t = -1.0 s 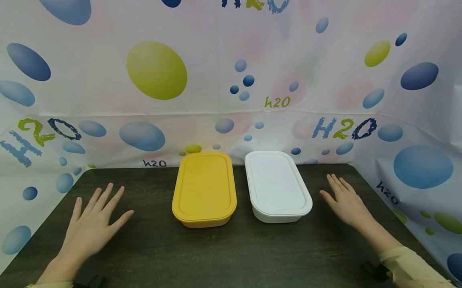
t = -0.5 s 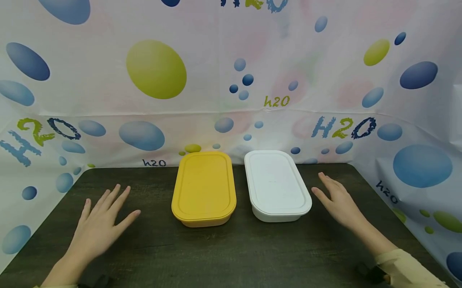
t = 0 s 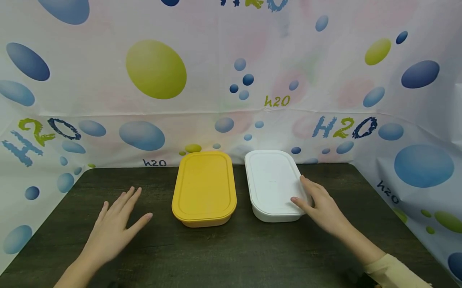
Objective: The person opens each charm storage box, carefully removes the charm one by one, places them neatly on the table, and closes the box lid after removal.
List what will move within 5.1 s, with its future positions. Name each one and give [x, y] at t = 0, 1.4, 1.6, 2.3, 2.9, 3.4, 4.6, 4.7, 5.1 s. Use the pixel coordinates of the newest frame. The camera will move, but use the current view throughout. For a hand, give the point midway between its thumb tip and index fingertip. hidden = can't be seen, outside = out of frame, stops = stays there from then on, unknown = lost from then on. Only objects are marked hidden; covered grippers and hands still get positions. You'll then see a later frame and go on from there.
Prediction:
yellow plastic lid: [205, 183] [205, 183] [205, 183] [204, 184] [204, 184] [206, 183] [192, 178] [188, 179] [172, 179]
left hand: [145, 200] [172, 201] [173, 202] [180, 203] [182, 204] [184, 203] [167, 202] [163, 203] [147, 205]
right hand: [296, 188] [238, 200] [232, 202] [226, 202] [226, 202] [227, 201] [216, 191] [213, 191] [198, 190]

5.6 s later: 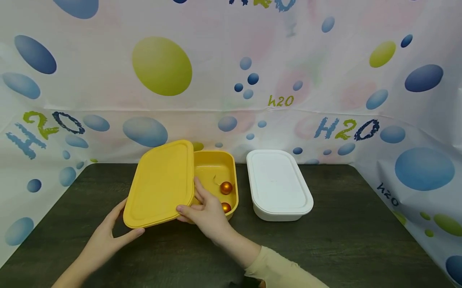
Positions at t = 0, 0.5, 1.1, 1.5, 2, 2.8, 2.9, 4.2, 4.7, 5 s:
yellow plastic lid: [161, 182] [152, 184] [148, 187] [145, 188] [142, 185] [108, 190] [103, 192] [90, 201] [95, 200] [96, 200]
left hand: [135, 210] [128, 209] [161, 211] [160, 209] [139, 200] [80, 195] [74, 197] [33, 226] [43, 231] [47, 230]
right hand: [185, 192] [174, 192] [164, 197] [156, 197] [144, 195] [126, 238] [122, 241] [117, 226] [118, 220] [118, 220]

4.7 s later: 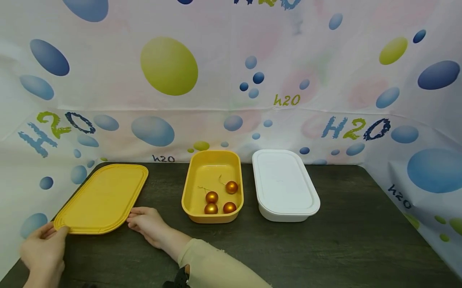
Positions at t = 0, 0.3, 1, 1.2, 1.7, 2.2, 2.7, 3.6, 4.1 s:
left hand: [56, 226] [59, 226] [55, 227] [51, 228] [79, 213] [126, 204] [165, 199] [212, 199] [236, 201]
right hand: [126, 217] [126, 217] [119, 219] [120, 219] [127, 217] [148, 215] [176, 209] [237, 194] [256, 188]

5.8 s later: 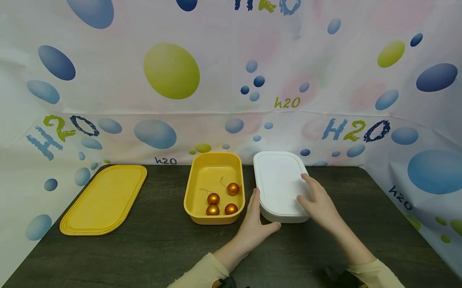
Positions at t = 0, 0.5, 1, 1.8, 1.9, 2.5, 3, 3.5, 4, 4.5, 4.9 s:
white plastic lid: [285, 182] [285, 183] [285, 182] [284, 182] [285, 182] [285, 181] [284, 176] [281, 170] [280, 166] [278, 162] [274, 159]
left hand: [268, 204] [268, 201] [268, 200] [267, 198] [267, 197] [267, 198] [265, 195] [259, 194] [257, 192] [255, 190] [255, 188]
right hand: [300, 185] [308, 185] stops

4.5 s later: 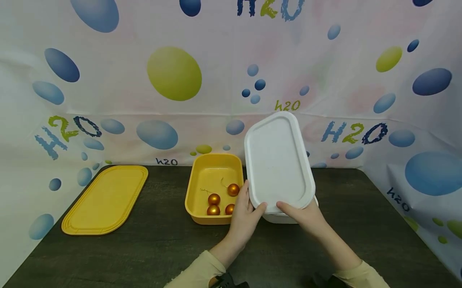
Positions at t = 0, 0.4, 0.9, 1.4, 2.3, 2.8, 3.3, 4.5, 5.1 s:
white plastic lid: [279, 163] [274, 161] [262, 160] [249, 169] [242, 176] [236, 175] [230, 176] [186, 183] [153, 196]
left hand: [256, 190] [256, 189] [256, 183] [252, 175] [230, 173] [216, 171] [200, 171] [151, 179] [121, 188]
right hand: [283, 190] [282, 187] [276, 193] [264, 192] [251, 204] [264, 198] [265, 197] [218, 205] [185, 224]

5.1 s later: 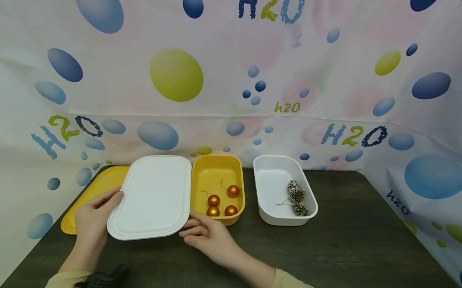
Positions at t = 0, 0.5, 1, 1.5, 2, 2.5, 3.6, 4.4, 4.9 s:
white plastic lid: [152, 196] [148, 202] [151, 205] [155, 204] [159, 200] [161, 198] stops
left hand: [121, 188] [121, 198] [123, 202] [128, 203] [132, 203] [134, 202] [137, 202] [172, 194] [190, 201]
right hand: [184, 224] [178, 236] [177, 239] [176, 238] [179, 233] [180, 231] [181, 230] [181, 238] [209, 198]

